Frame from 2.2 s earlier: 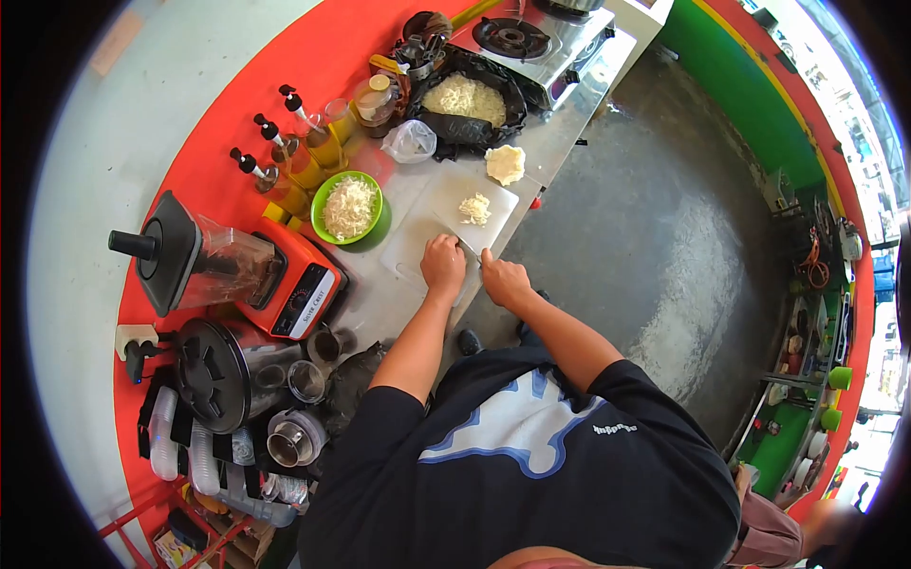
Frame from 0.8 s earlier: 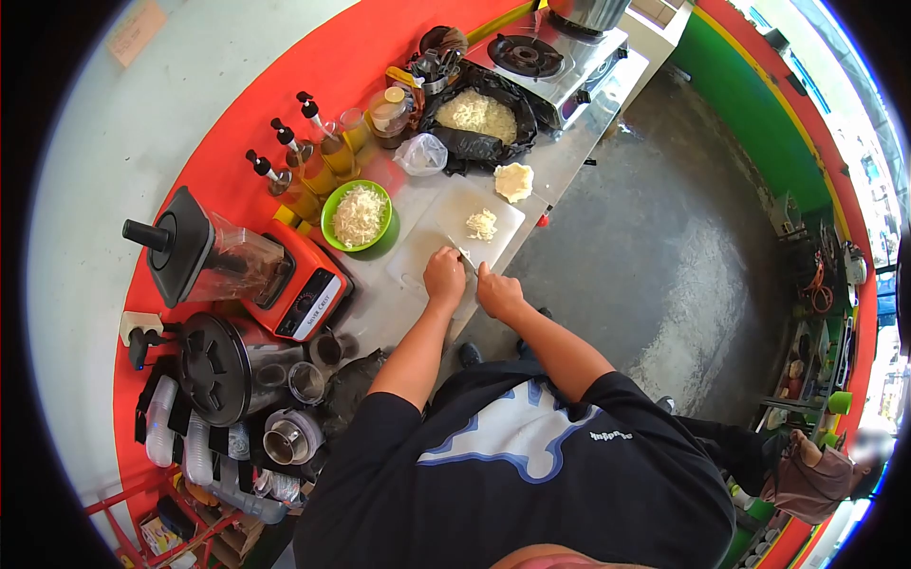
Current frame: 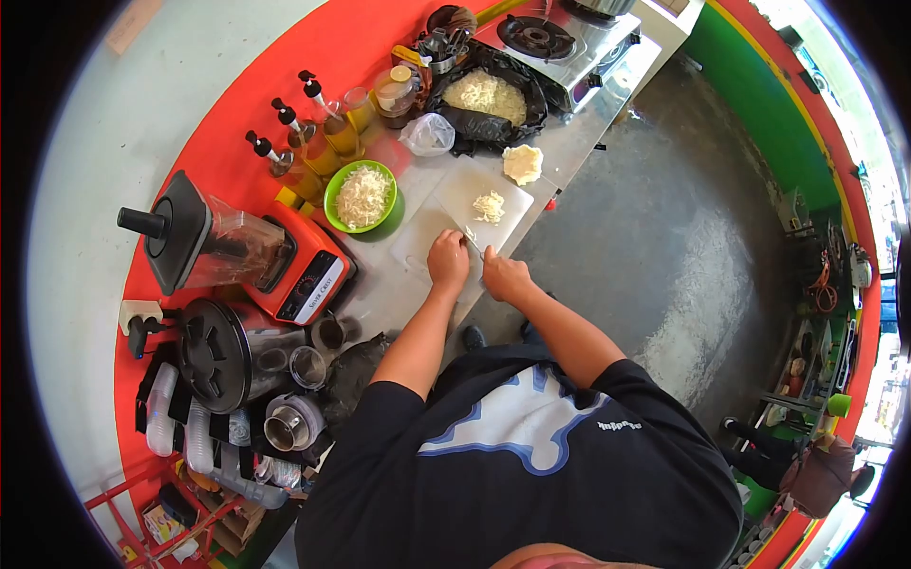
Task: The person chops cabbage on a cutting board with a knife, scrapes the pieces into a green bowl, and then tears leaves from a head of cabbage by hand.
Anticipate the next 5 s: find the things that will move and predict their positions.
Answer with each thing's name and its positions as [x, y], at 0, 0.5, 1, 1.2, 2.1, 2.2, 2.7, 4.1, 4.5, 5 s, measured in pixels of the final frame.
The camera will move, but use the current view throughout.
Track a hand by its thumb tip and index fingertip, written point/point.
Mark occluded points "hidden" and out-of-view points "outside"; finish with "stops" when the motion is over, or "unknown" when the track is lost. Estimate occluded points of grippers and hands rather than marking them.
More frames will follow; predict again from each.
kitchen knife: [468, 239] [468, 238] [485, 212] [479, 220] [471, 220] [471, 220] [474, 226] [468, 226] stops
left hand: [460, 237]/[461, 234] [462, 239]/[462, 234] [462, 229]/[464, 228] [472, 227]/[473, 227] [475, 236]/[476, 235] [478, 241]/[478, 234] [481, 247]/[478, 237] [474, 242]/[474, 236] [477, 258]/[473, 236] [480, 263]/[469, 239]
right hand: [494, 272]/[495, 256] [491, 269]/[494, 257] [519, 242]/[517, 229] [512, 241]/[512, 229] [512, 244]/[508, 231] [507, 239]/[504, 227] [510, 245]/[509, 232] [507, 247]/[501, 233] [505, 243]/[503, 234] [500, 251]/[496, 237]

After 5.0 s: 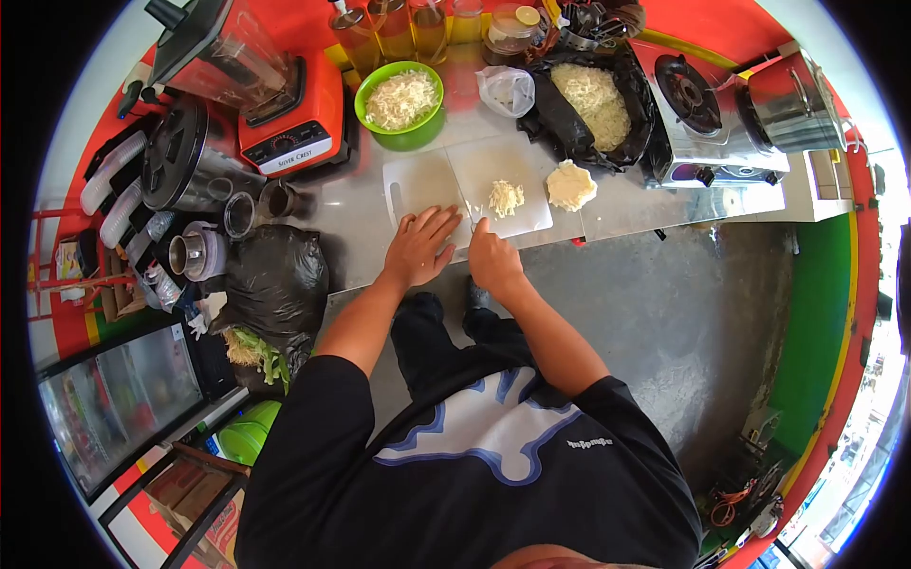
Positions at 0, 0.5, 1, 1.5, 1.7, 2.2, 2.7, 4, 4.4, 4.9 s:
kitchen knife: [464, 199] [465, 203] [462, 208] [462, 205] [461, 199] [461, 202] [458, 204] [462, 198] [485, 195] [484, 202]
small cabbage piece: hidden hidden hidden hidden hidden hidden hidden hidden [444, 218] [466, 214]
left hand: [450, 242]/[458, 212] [450, 242]/[457, 213] [449, 244]/[454, 214] [448, 245]/[455, 213] [447, 245]/[453, 213] [448, 244]/[453, 212] [447, 245]/[450, 214] [445, 233]/[441, 221] [452, 220]/[447, 208] [460, 217]/[460, 210]
right hand: [479, 246]/[487, 231] [479, 251]/[487, 236] [471, 257]/[484, 240] [470, 253]/[481, 242] [471, 243]/[481, 232] [470, 250]/[481, 236] [468, 252]/[479, 240] [482, 244]/[488, 228] [493, 242]/[502, 231] [497, 246]/[508, 232]

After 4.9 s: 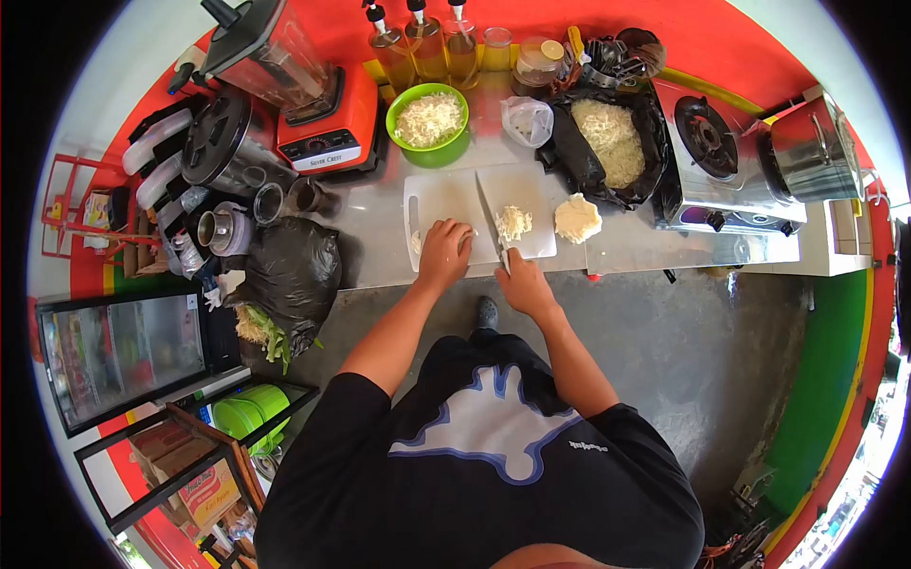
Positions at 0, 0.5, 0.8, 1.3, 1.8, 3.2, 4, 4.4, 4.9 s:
kitchen knife: [492, 225] [477, 230] [476, 230] [474, 226] [471, 224] [465, 232] [460, 225] stops
left hand: [468, 236]/[469, 229] [470, 237]/[471, 228] [467, 238]/[467, 231] [468, 237]/[467, 232] [466, 238]/[465, 234] [445, 256]/[451, 240] [442, 253]/[448, 239] stops
right hand: [499, 268]/[511, 256] [492, 279]/[503, 258] [493, 276]/[500, 259] [492, 269]/[498, 258] [490, 272]/[497, 259] [476, 290]/[488, 262] [472, 284]/[482, 263] [469, 276]/[480, 260] [465, 266]/[473, 256]

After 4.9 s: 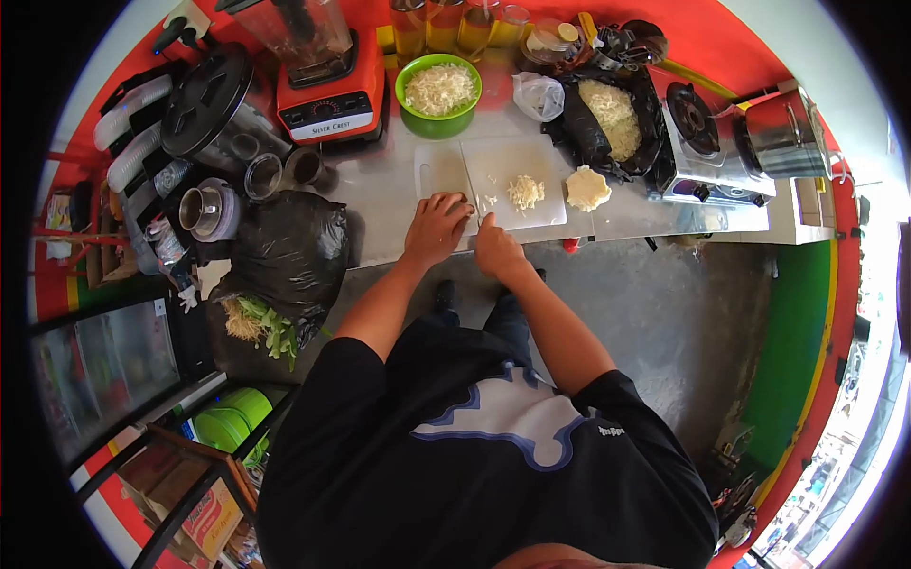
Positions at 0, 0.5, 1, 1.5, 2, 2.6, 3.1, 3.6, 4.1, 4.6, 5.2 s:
right hand: [485, 235]/[492, 225] [484, 242]/[491, 232] [482, 248]/[489, 235] [480, 251]/[488, 241] [482, 254]/[489, 241] [481, 243]/[488, 227] [479, 239]/[485, 225] [475, 237]/[481, 223] [476, 239]/[482, 222] [477, 238]/[484, 224] [476, 251]/[482, 239]

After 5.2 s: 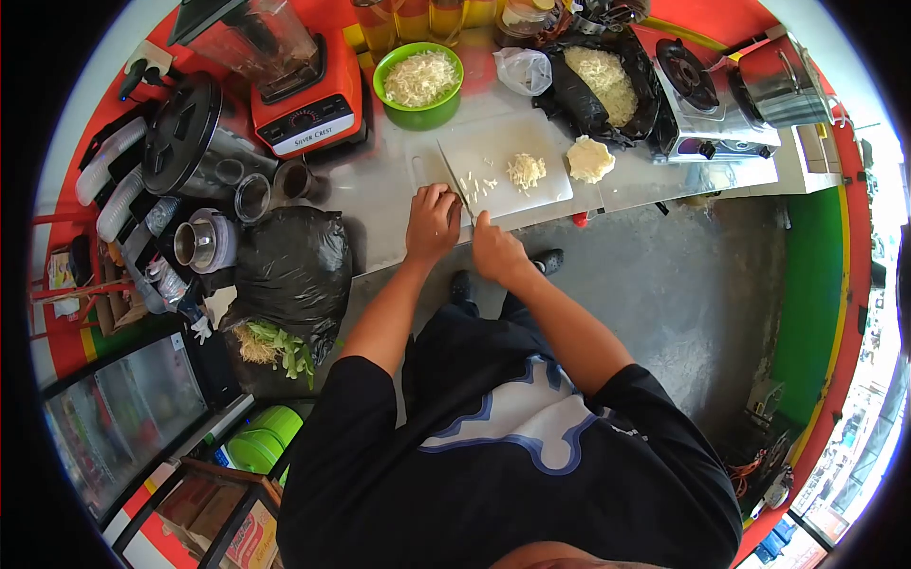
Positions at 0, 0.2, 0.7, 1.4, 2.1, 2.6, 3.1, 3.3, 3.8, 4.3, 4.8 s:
kitchen knife: [458, 188] [457, 185] [456, 182] [502, 176] [496, 187] [489, 178] [482, 171] [486, 180] [488, 183] stops
pale cabbage strip: hidden hidden hidden [423, 206] [486, 192] [484, 190] [483, 188] [486, 192] [484, 192] hidden hidden
left hand: [459, 203]/[455, 197] [458, 203]/[455, 197] [454, 205]/[455, 198] [426, 214]/[422, 198] [482, 194]/[483, 188] [481, 195]/[483, 183] [480, 194]/[481, 184] stops
right hand: [482, 240]/[487, 226] [481, 235]/[484, 219] [478, 231]/[484, 217] [513, 229]/[525, 215] [515, 233]/[525, 221] [516, 229]/[520, 215] [507, 217]/[512, 205] [511, 231]/[515, 216] [513, 230]/[517, 217] [513, 233]/[518, 219] [509, 237]/[514, 220]

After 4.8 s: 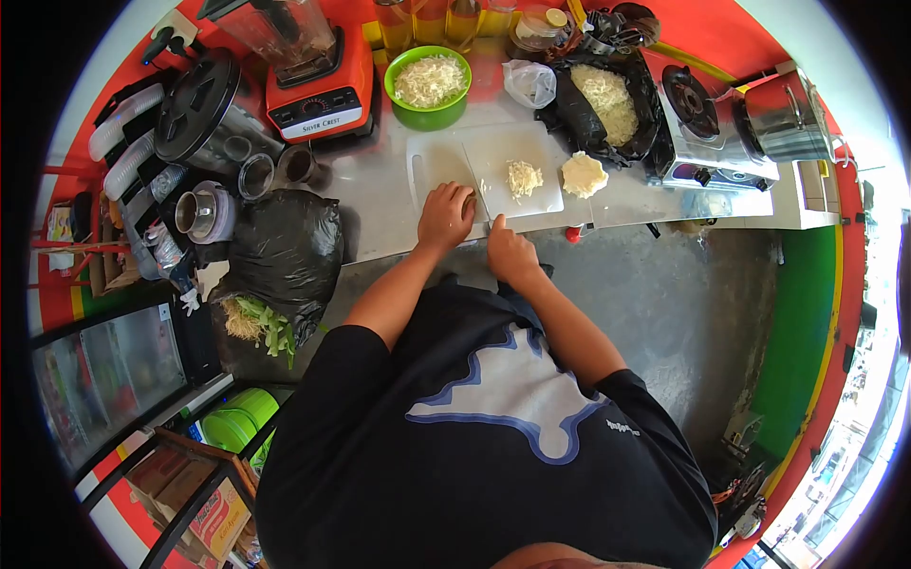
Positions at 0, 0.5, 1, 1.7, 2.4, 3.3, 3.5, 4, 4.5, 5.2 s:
kitchen knife: [480, 192] [479, 195] [475, 190] [471, 184] [472, 195] [472, 197] [466, 180] [466, 183] [475, 183] [515, 194]
left hand: [472, 198]/[471, 192] [472, 198]/[471, 191] [469, 202]/[470, 197] [471, 202]/[469, 198] [465, 202]/[466, 195] [464, 203]/[464, 202] [465, 203]/[464, 201] [465, 203]/[463, 200] [454, 200]/[453, 199] [417, 183]/[404, 184]
right hand: [497, 242]/[503, 226] [498, 242]/[504, 227] [493, 241]/[499, 228] [488, 234]/[495, 219] [485, 254]/[493, 235] [485, 256]/[493, 238] [482, 237]/[489, 218] [483, 237]/[490, 218] [486, 232]/[494, 218] [524, 241]/[535, 225]

